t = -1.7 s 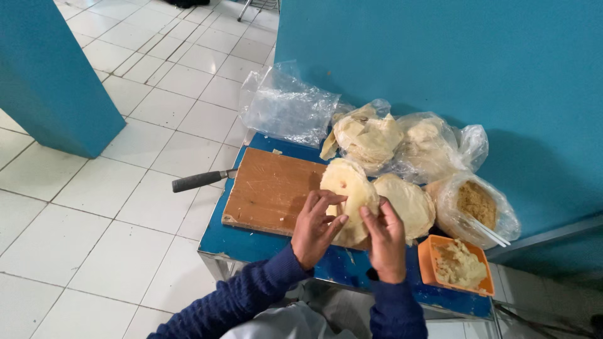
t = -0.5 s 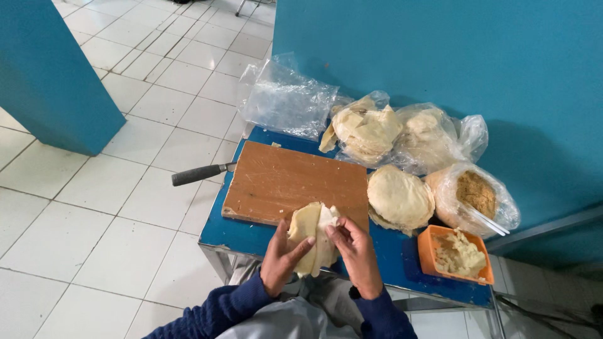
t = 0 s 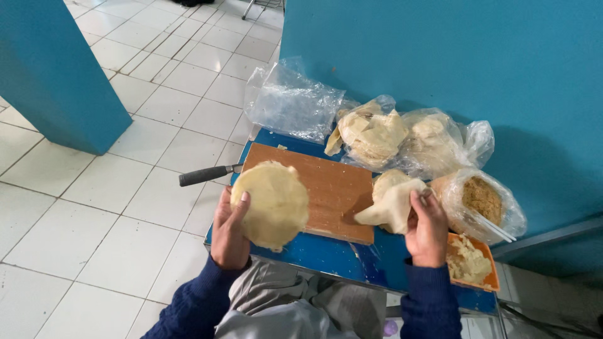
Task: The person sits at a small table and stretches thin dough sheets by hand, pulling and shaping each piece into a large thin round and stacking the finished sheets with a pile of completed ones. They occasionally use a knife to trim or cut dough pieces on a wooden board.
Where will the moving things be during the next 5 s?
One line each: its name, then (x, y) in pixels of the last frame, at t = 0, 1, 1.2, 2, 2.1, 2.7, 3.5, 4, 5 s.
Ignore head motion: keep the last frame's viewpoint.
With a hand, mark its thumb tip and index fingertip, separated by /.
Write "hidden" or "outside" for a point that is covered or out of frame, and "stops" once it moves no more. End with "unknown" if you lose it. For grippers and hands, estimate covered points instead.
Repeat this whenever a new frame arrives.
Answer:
bunch of thin dough sheets: (270, 204) (307, 199) (308, 202) (317, 218) (321, 215) (322, 215) (313, 225) (284, 208) (273, 206)
thin round dough sheet: (393, 206) (340, 199) stops
thin round dough sheet: hidden hidden hidden hidden hidden hidden hidden (395, 211) (339, 199)
left hand: (245, 196)/(250, 185) (297, 207)/(303, 205) (298, 212)/(305, 211) (322, 235)/(313, 229) (321, 234)/(312, 225) (318, 233)/(311, 228) (294, 211)/(296, 213) (254, 193)/(261, 193) (248, 201)/(248, 193)
right hand: (412, 194)/(409, 193) (308, 219)/(315, 210) (312, 225)/(317, 220) (331, 225)/(325, 226) (327, 230)/(322, 229) (326, 232)/(320, 233) (347, 228)/(334, 220) (430, 210)/(426, 204) (329, 230)/(329, 204)

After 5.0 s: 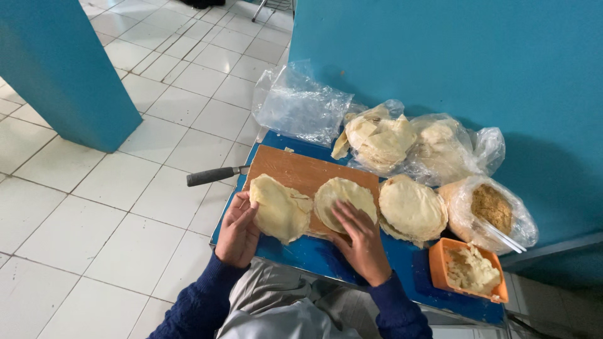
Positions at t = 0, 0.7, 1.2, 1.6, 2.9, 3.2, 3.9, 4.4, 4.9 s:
bunch of thin dough sheets: (279, 208) (276, 209) (284, 210) (313, 232) (307, 237) (300, 230) (267, 211) stops
thin round dough sheet: (345, 203) (381, 157) (344, 204) (345, 204) (345, 204) (345, 204) hidden hidden hidden
thin round dough sheet: hidden hidden hidden hidden (333, 247) (339, 243) (344, 203) stops
left hand: (254, 203)/(254, 194) (250, 201)/(255, 198) (268, 210)/(272, 207) (310, 241)/(309, 235) (295, 226)/(297, 219) (281, 214)/(286, 203) (250, 199)/(257, 184) (247, 202)/(252, 197) (249, 203)/(254, 196)
right hand: (334, 234)/(334, 208) (382, 170)/(378, 164) (332, 230)/(329, 211) (325, 233)/(322, 229) (353, 239)/(341, 227) (350, 249)/(356, 222) (355, 216)/(351, 185) (349, 238)/(343, 226) (356, 194)/(361, 193)

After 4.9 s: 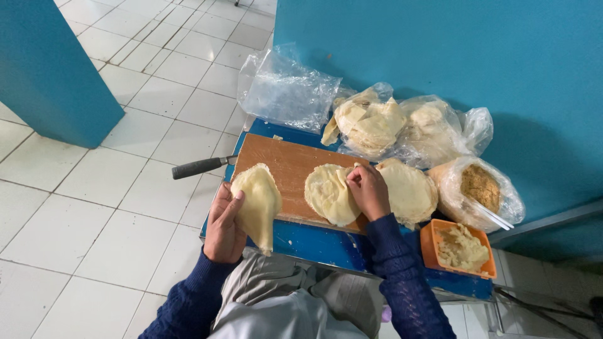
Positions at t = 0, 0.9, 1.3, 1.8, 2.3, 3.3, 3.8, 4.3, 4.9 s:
bunch of thin dough sheets: (256, 203) (257, 204) (264, 205) (302, 207) (308, 216) (306, 216) (309, 218) stops
left hand: (239, 193)/(244, 186) (240, 195)/(244, 189) (247, 196)/(252, 188) (285, 200)/(294, 196) (290, 207)/(298, 204) (312, 220)/(302, 202) (316, 234)/(311, 218) (290, 218)/(295, 204) (297, 232)/(304, 209)
right hand: (348, 180)/(352, 178) (351, 174)/(348, 168) (353, 172)/(350, 165) (307, 215)/(315, 193) (327, 211)/(320, 202) (325, 225)/(324, 214) (320, 227)/(321, 218) (334, 220)/(332, 216) (317, 223)/(317, 212)

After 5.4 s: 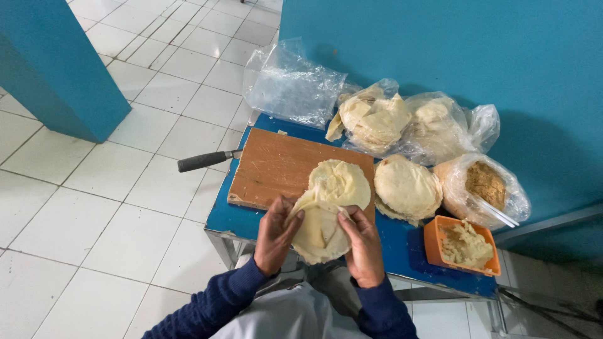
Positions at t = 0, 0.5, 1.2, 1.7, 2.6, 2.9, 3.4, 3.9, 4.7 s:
bunch of thin dough sheets: (319, 228) (318, 238) (297, 212) (265, 187) (281, 195) (294, 197) (299, 198) (300, 206) (295, 206)
thin round dough sheet: hidden hidden (329, 229) (408, 196) (339, 186) (341, 185) (341, 185) (341, 185) hidden
thin round dough sheet: hidden hidden hidden hidden hidden hidden hidden (367, 216) (339, 186)
left hand: (301, 213)/(296, 216) (311, 228)/(312, 218) (277, 198)/(282, 197) (243, 174)/(250, 175) (270, 195)/(278, 180) (292, 207)/(297, 186) (295, 207)/(301, 189) (272, 195)/(287, 178) (277, 211)/(270, 184)
right hand: (338, 215)/(336, 212) (325, 219)/(331, 208) (345, 229)/(336, 220) (416, 197)/(409, 200) (322, 214)/(331, 183) (298, 217)/(309, 184) (315, 208)/(311, 196) (407, 216)/(393, 203) (331, 214)/(330, 188)

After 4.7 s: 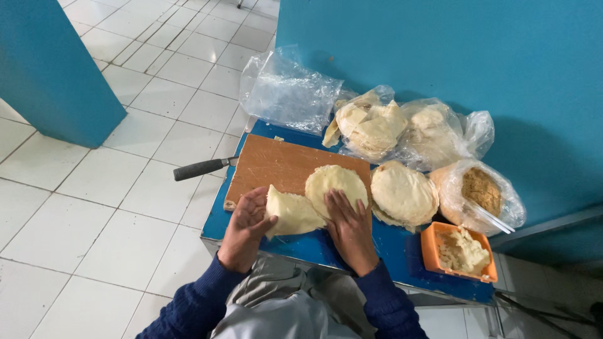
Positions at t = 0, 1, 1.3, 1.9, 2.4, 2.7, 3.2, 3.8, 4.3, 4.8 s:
bunch of thin dough sheets: (292, 213) (305, 240) (295, 240) (270, 212) (285, 215) (300, 217) (304, 221) (305, 239) (294, 234) (247, 206)
thin round dough sheet: hidden (327, 241) (332, 238) (351, 182) (336, 192) (337, 192) (337, 192) (337, 192) (337, 192) hidden
thin round dough sheet: hidden hidden hidden hidden hidden hidden hidden hidden (349, 239) (338, 190)
left hand: (274, 218)/(267, 190) (293, 217)/(295, 213) (287, 216)/(289, 213) (261, 195)/(264, 185) (281, 208)/(287, 200) (311, 228)/(314, 206) (323, 239)/(308, 226) (297, 215)/(297, 208) (273, 205)/(280, 204) (241, 185)/(246, 179)
right hand: (328, 220)/(327, 194) (343, 226)/(324, 219) (346, 232)/(332, 223) (353, 200)/(347, 182) (332, 215)/(330, 197) (312, 233)/(317, 210) (326, 232)/(321, 234) (330, 231)/(315, 225) (378, 235)/(366, 224) (344, 197)/(340, 187)

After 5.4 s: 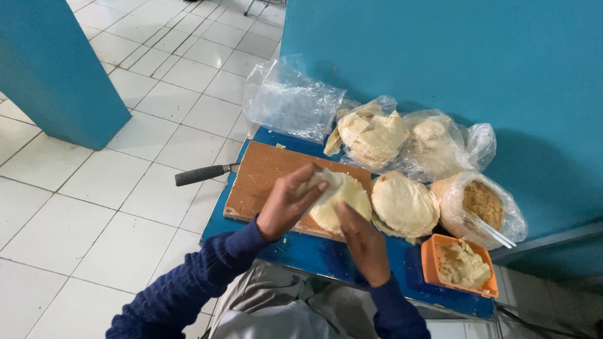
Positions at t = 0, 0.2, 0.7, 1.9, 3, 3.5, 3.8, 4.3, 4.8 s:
bunch of thin dough sheets: (323, 186) (342, 211) (340, 202) (331, 204) stops
black-handled knife: (205, 173) (205, 173) (205, 173) (216, 162) (209, 160) stops
bunch of thin dough sheets: (405, 203) (405, 203) (405, 203) (405, 203) (383, 238) (367, 229) (362, 238) (359, 242) (360, 246)
left hand: (327, 185)/(329, 178) (352, 196)/(353, 183) (331, 176)/(331, 171) (227, 153)/(221, 157) (354, 212)/(365, 203) (351, 251)/(351, 245) (348, 234)/(345, 235) (352, 246)/(346, 245) (353, 250)/(348, 246)
right hand: (343, 226)/(342, 205) (369, 213)/(360, 196) (359, 192)/(369, 185) (369, 228)/(383, 207) (408, 209)/(404, 198) (363, 234)/(380, 224) (360, 247)/(365, 239) (366, 252)/(370, 248) (368, 258)/(367, 256)

